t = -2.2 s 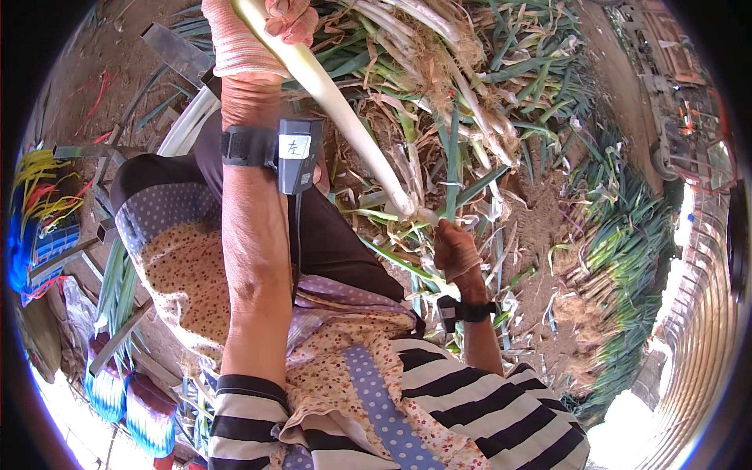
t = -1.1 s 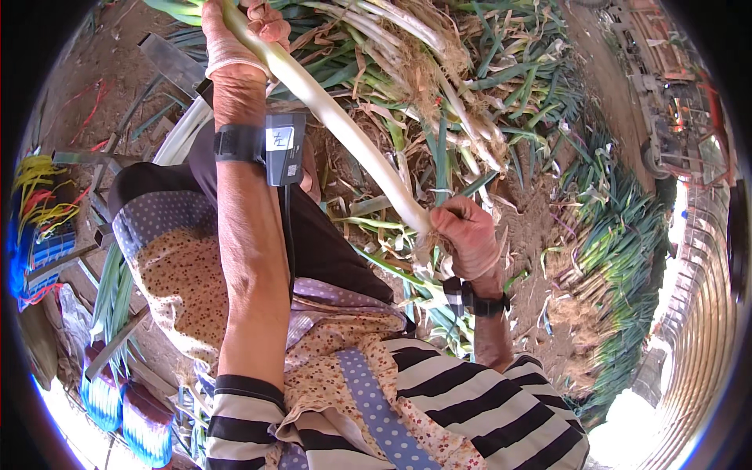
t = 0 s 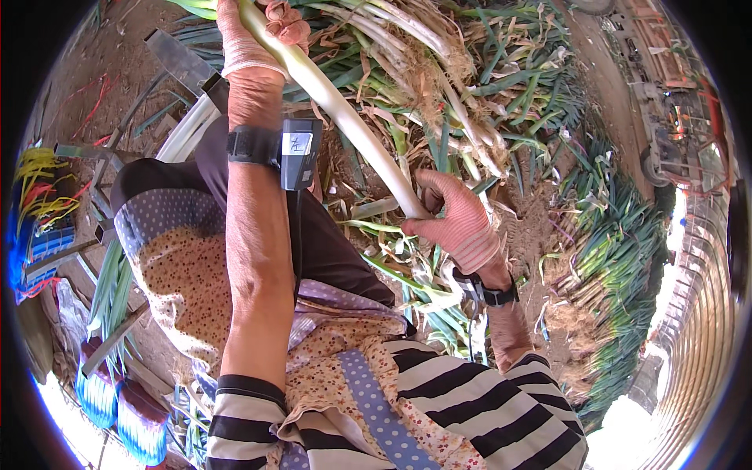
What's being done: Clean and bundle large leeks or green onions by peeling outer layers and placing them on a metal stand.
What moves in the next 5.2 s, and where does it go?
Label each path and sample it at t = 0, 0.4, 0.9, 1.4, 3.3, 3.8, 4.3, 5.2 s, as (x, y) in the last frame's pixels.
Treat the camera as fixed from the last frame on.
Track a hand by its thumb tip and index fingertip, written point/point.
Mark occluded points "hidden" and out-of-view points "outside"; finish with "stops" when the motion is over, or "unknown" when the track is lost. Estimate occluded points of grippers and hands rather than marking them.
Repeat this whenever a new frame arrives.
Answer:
large leek with long white stalk: (303, 70) (300, 71) (302, 75) (299, 74) hidden (93, 206) (117, 198) (122, 205)
left hand: outside outside (230, 1)/(275, 1) (265, 12)/(261, 24) unknown
right hand: (406, 232)/(418, 176) (406, 229)/(416, 192) (434, 249)/(443, 242) (429, 214)/(455, 187) (230, 65)/(233, 29) (173, 108)/(171, 106) (202, 112)/(205, 105) (184, 132)/(186, 116)

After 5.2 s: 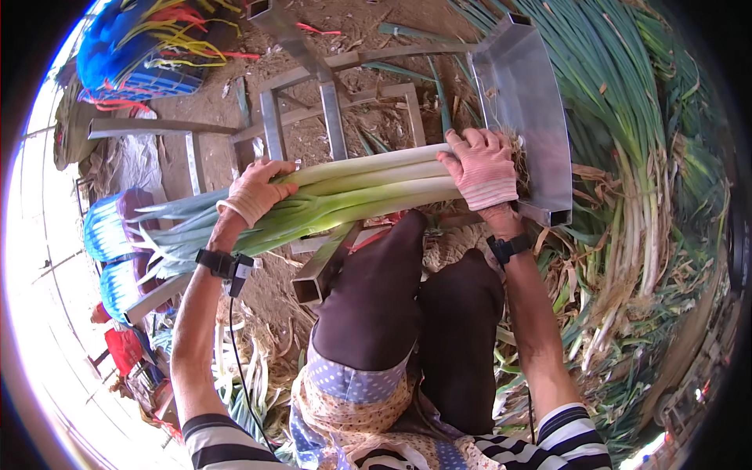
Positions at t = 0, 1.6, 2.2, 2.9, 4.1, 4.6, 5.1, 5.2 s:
large leek with long white stalk: (308, 176) (432, 235) stops
large leek with curved stalk and fanned leaves: hidden (652, 198) (657, 272) (667, 348) (660, 356) (658, 342) (639, 308) (640, 321)
left hand: (294, 186)/(290, 167) (648, 363)/(658, 348) (640, 265)/(631, 272) (660, 344)/(655, 337) (659, 354)/(655, 344) (652, 349)/(662, 331) (635, 294)/(635, 281) (639, 271)/(634, 264)
right hand: (444, 156)/(457, 138) (649, 267)/(658, 271) (617, 378)/(619, 371) (585, 418)/(590, 413) (574, 439)/(565, 437) (562, 427)/(548, 412) (583, 400)/(572, 390) (578, 412)/(567, 404)

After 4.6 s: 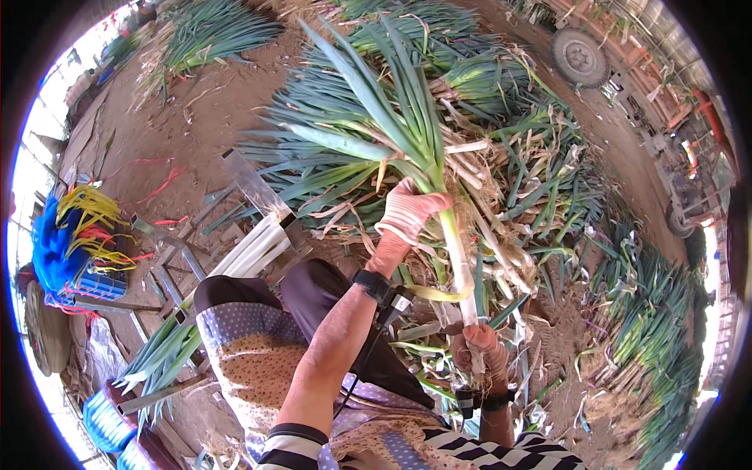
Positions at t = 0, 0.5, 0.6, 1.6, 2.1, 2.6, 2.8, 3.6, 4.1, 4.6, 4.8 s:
large leek with curved stalk and fanned leaves: (441, 194) (420, 203) (432, 206) (361, 183) (356, 197) (359, 192) (352, 192) (367, 202) (366, 215) (368, 223) (355, 217)
left hand: (447, 202)/(441, 187) (419, 201)/(412, 196) (403, 189)/(401, 191) (314, 152)/(338, 143) (273, 167)/(329, 170) (292, 178)/(341, 166) (304, 171)/(347, 172) (322, 181)/(362, 188) (350, 176)/(364, 189) (340, 173)/(351, 190) (328, 169)/(334, 185)
right hand: (463, 326)/(450, 331) (465, 294)/(452, 300) (470, 305)/(458, 311) (438, 266)/(443, 265) (505, 335)/(516, 330) (387, 219)/(407, 207) (397, 218)/(399, 215) (399, 214)/(401, 208) (424, 226)/(423, 226) (438, 269)/(444, 272) (472, 315)/(478, 319)

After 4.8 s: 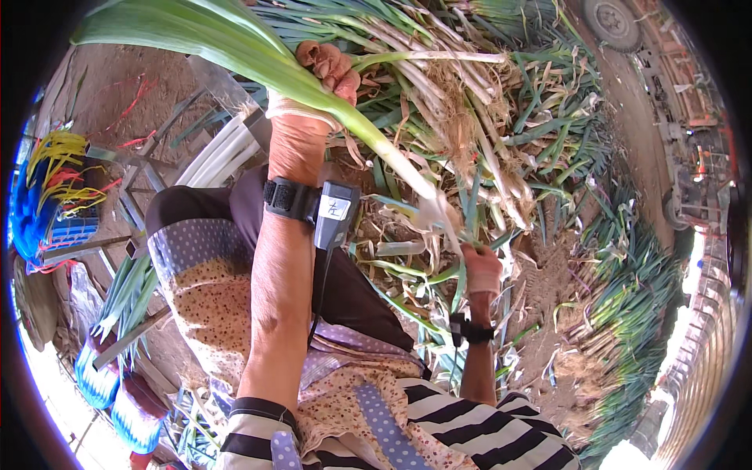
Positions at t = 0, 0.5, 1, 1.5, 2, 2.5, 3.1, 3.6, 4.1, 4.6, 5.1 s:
large leek with curved stalk and fanned leaves: (341, 112) (367, 143) (373, 330) (327, 358) (367, 348) (332, 200) (343, 143) (347, 145) (352, 149) (346, 121) (333, 137)
left hand: (310, 46)/(316, 66) (250, 97)/(330, 102) (234, 326)/(412, 307) (194, 361)/(368, 338) (238, 349)/(401, 343) (202, 180)/(339, 221) (258, 81)/(323, 108) (301, 71)/(329, 87) (337, 69)/(358, 79) (308, 59)/(328, 70) (318, 77)/(337, 94)
right hand: (467, 244)/(471, 249) (492, 274)/(530, 254) (504, 295)/(534, 273) (513, 245)/(525, 219) (458, 210)/(481, 180) (412, 283)/(429, 259) (493, 301)/(492, 301) (460, 285)/(477, 267) (442, 331)/(444, 327) (478, 367)/(503, 345) (414, 286)/(431, 280)

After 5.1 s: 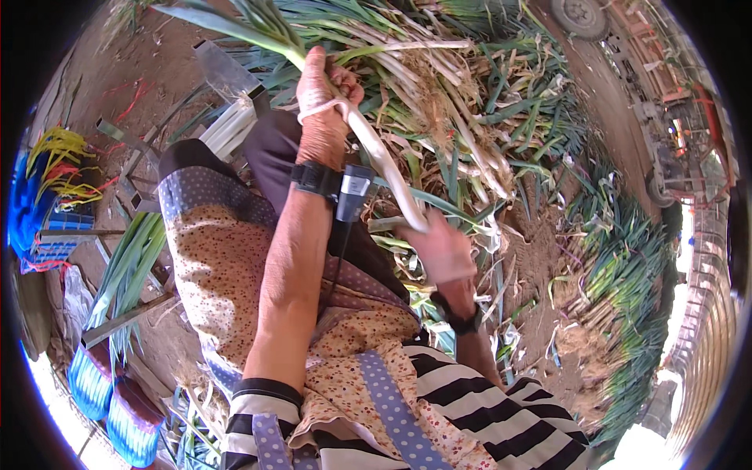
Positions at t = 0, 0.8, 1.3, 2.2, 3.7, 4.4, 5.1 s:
large leek with curved stalk and fanned leaves: (329, 92) (91, 102) (144, 197) (154, 194) (160, 194) (173, 171) (173, 171)
left hand: (318, 45)/(332, 59) (75, 107)/(97, 104) (136, 191)/(147, 195) (161, 200)/(156, 188) (155, 215)/(150, 205) (133, 156)/(131, 140) (414, 63)/(418, 68)
right hand: (408, 230)/(424, 227) (435, 269)/(444, 253) (438, 275)/(445, 261) (429, 279)/(437, 269) (425, 285)/(431, 279) (428, 174)/(435, 168) (404, 60)/(410, 56)

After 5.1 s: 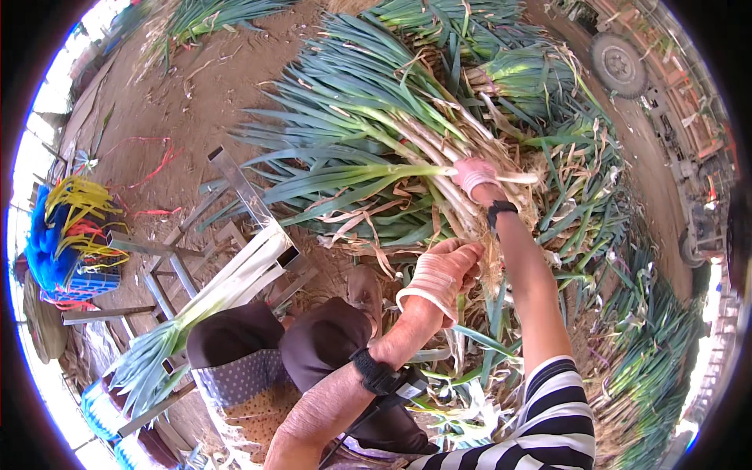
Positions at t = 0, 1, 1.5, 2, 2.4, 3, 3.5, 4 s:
leek with slender straight stalk: (414, 170) (462, 172) (414, 236) (382, 234) (373, 248) (394, 239) (378, 235) (368, 262)
left hand: (468, 245)/(472, 248) (493, 302)/(483, 310) (328, 196)/(411, 171) (264, 220)/(329, 179) (263, 202)/(332, 173) (262, 208)/(345, 171) (275, 225)/(368, 182) (272, 245)/(387, 276)
right hand: (449, 175)/(456, 169) (512, 321)/(534, 312) (475, 347)/(512, 336) (430, 299)/(436, 297) (511, 391)/(510, 390) (528, 401)/(553, 392) (440, 292)/(461, 278) (430, 271)/(420, 278)

